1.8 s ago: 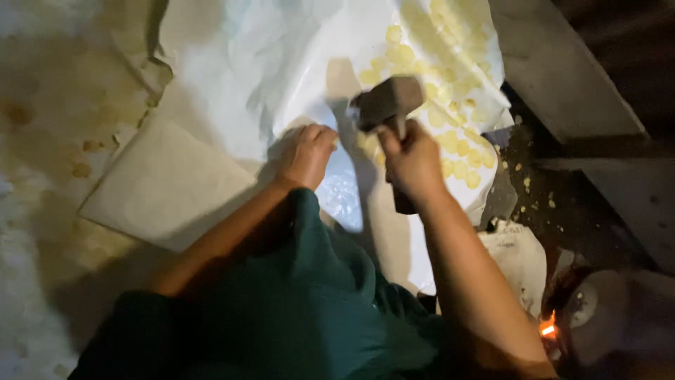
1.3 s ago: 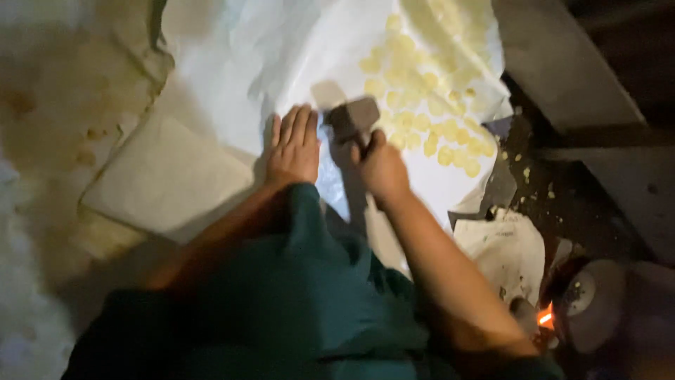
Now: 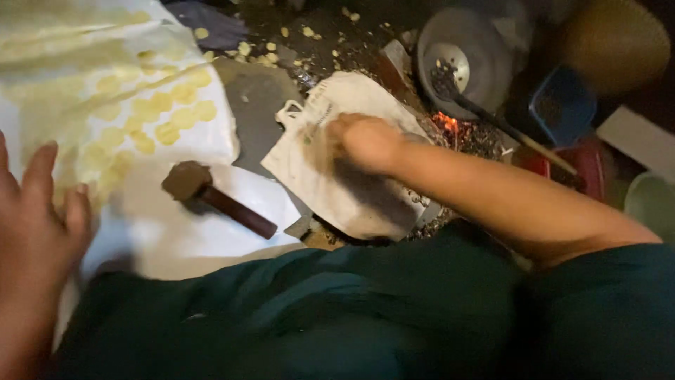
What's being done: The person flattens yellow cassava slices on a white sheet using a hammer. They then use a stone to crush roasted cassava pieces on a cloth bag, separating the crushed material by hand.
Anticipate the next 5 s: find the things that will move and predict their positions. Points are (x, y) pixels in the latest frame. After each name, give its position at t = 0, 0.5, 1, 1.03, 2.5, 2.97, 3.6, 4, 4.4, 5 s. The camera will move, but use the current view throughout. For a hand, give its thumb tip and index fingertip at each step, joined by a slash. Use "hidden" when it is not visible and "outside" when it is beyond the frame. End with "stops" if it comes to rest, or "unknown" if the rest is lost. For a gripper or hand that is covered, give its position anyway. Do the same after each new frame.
handful of roasted cassava pieces: hidden hidden (448, 76) (445, 73) (379, 167) (386, 159) (379, 148) hidden hidden hidden
left hand: (83, 194)/(57, 147) (354, 159)/(372, 142) (393, 170)/(389, 145) (393, 170)/(391, 146) (385, 172)/(385, 162) (387, 163)/(384, 159) (381, 162)/(384, 153) stops
right hand: (331, 147)/(329, 141) (485, 130)/(492, 130) (446, 77)/(455, 84) (442, 72)/(454, 81) (428, 147)/(431, 133) (428, 150)/(424, 133) (406, 162)/(408, 140) (408, 154)/(409, 138) (408, 154)/(411, 139) (421, 146)/(426, 132)

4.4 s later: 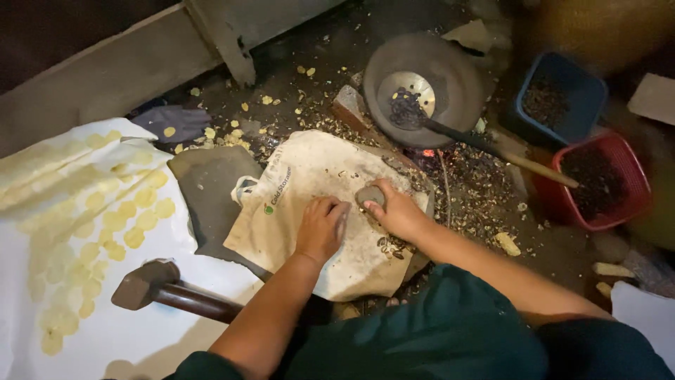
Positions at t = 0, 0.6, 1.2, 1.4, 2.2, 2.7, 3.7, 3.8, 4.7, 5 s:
round grey stone: (370, 198) (382, 192) (369, 209) (375, 203) (364, 212) (360, 200) (357, 199) (354, 194) (347, 198) (354, 200)
left hand: (344, 218)/(347, 209) (341, 217)/(344, 207) (344, 212)/(343, 209) (357, 216)/(353, 208) (346, 214)/(342, 208) (335, 214)/(338, 202) (333, 215)/(335, 205) (332, 215)/(334, 207) (332, 208)/(331, 202) (339, 212)/(333, 204)
right hand: (366, 207)/(370, 188) (374, 198)/(381, 180) (365, 220)/(369, 201) (377, 219)/(377, 196) (365, 226)/(362, 202) (360, 213)/(358, 188) (358, 211)/(359, 188) (357, 214)/(357, 191) stops

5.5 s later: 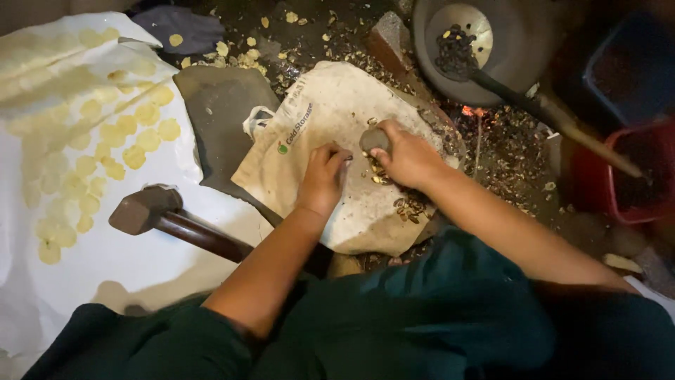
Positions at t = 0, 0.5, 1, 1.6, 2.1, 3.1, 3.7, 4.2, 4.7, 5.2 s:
round grey stone: (374, 141) (365, 145) (372, 146) (363, 145) (397, 139) (419, 151) stops
left hand: (345, 164)/(350, 158) (354, 165)/(349, 149) (341, 160)/(351, 149) (353, 172)/(337, 144) (358, 176)/(345, 145) (344, 198)/(339, 172) (338, 199)/(339, 171) (381, 175)/(383, 177) (361, 170)/(368, 170) (360, 170)/(361, 167)
right hand: (375, 159)/(376, 134) (369, 168)/(368, 137) (373, 165)/(378, 140) (367, 167)/(365, 140) (397, 163)/(391, 130) (395, 187)/(390, 180) (413, 171)/(418, 166) (400, 181)/(398, 172) (394, 181)/(390, 176) (397, 185)/(393, 176)

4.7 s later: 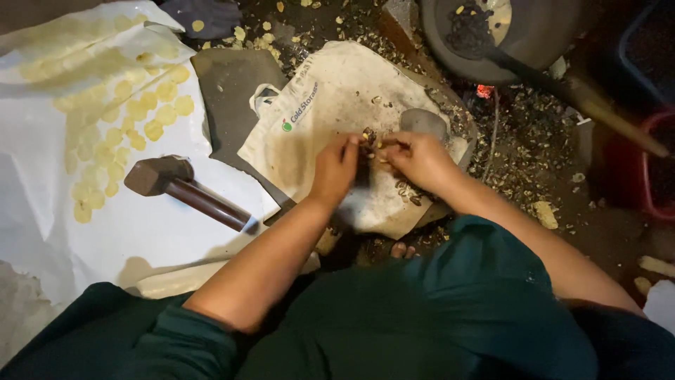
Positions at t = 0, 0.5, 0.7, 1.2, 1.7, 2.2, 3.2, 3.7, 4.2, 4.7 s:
metal hammer with dark handle: (181, 189) (181, 189) (181, 189) (181, 189) (181, 189) (181, 189) (181, 189) (181, 189) (192, 173) (180, 102)
handful of roasted cassava pieces: (371, 148) (375, 145) (376, 143) (374, 146) (361, 161) (345, 150) (342, 141) (162, 109) (140, 153) (126, 179)
left hand: (358, 141)/(366, 143) (360, 143)/(361, 140) (354, 150)/(364, 143) (376, 150)/(380, 141) (366, 144)/(366, 151) (342, 127)/(346, 131) (343, 120)/(358, 121) (165, 73)/(177, 99) (141, 163)/(136, 155) (176, 141)/(173, 124)
right hand: (392, 153)/(388, 149) (396, 158)/(393, 150) (394, 156)/(389, 145) (377, 149)/(381, 149) (398, 161)/(407, 156) (373, 150)/(369, 143) (371, 152)/(373, 139) (325, 142)/(312, 127) (180, 193)/(195, 170) (159, 123)/(181, 118)

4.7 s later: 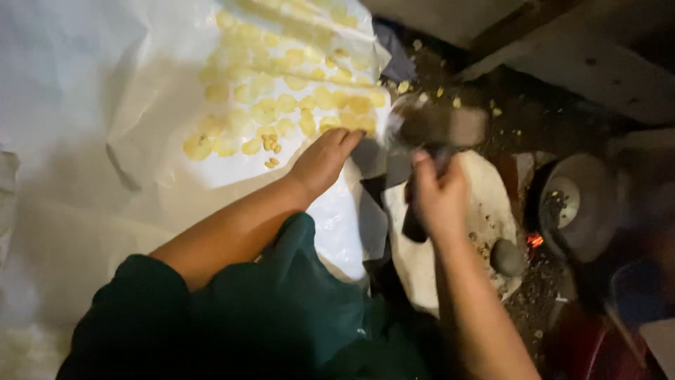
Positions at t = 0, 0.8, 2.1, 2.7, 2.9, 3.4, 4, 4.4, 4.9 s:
metal hammer with dark handle: (435, 153) (367, 166) (352, 166) (325, 154) (328, 153) (309, 157) (299, 155) (297, 165) (287, 170)
left hand: (349, 150)/(359, 136) (295, 150)/(294, 144) (280, 153)/(277, 149) (273, 157)/(271, 150) (268, 160)/(269, 153) (256, 163)/(247, 141) (253, 170)/(248, 167) (247, 167)/(240, 161) (225, 172)/(223, 165)
right hand: (410, 156)/(419, 161) (358, 173)/(373, 174) (342, 170)/(362, 169) (314, 167)/(337, 163) (316, 163)/(337, 161) (300, 171)/(322, 167) (286, 168)/(311, 167) (299, 179)/(312, 171) (279, 179)/(301, 172)

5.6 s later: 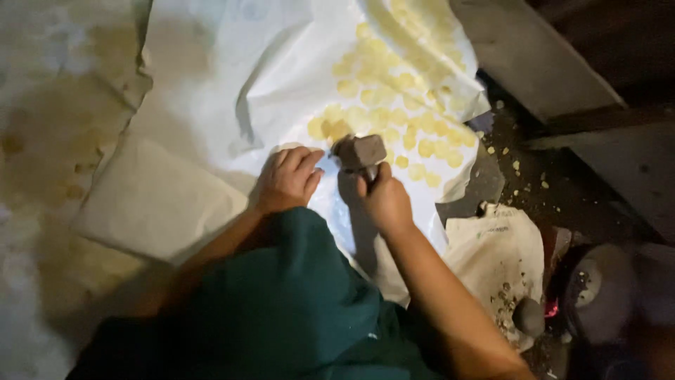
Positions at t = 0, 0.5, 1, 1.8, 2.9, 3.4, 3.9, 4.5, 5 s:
metal hammer with dark handle: (366, 167) (363, 159) (343, 152) (378, 116) (403, 217) (401, 213) (401, 213) (403, 202) (426, 205)
white sheet with yellow slices: (314, 106) (314, 106) (314, 106) (314, 106) (314, 106) (305, 100) (296, 95) (355, 90) (355, 90)
left hand: (319, 164)/(319, 149) (314, 151)/(319, 145) (298, 153)/(297, 129) (309, 146)/(303, 139) (164, 78)/(132, 55) (142, 56)/(130, 56) unknown
right hand: (356, 176)/(376, 175) (356, 170)/(373, 168) (337, 170)/(357, 165) (350, 140)/(365, 149) (410, 228)/(410, 222) (471, 157)/(479, 166) (461, 182)/(464, 177) (389, 220)/(406, 216) (500, 280)/(497, 259)

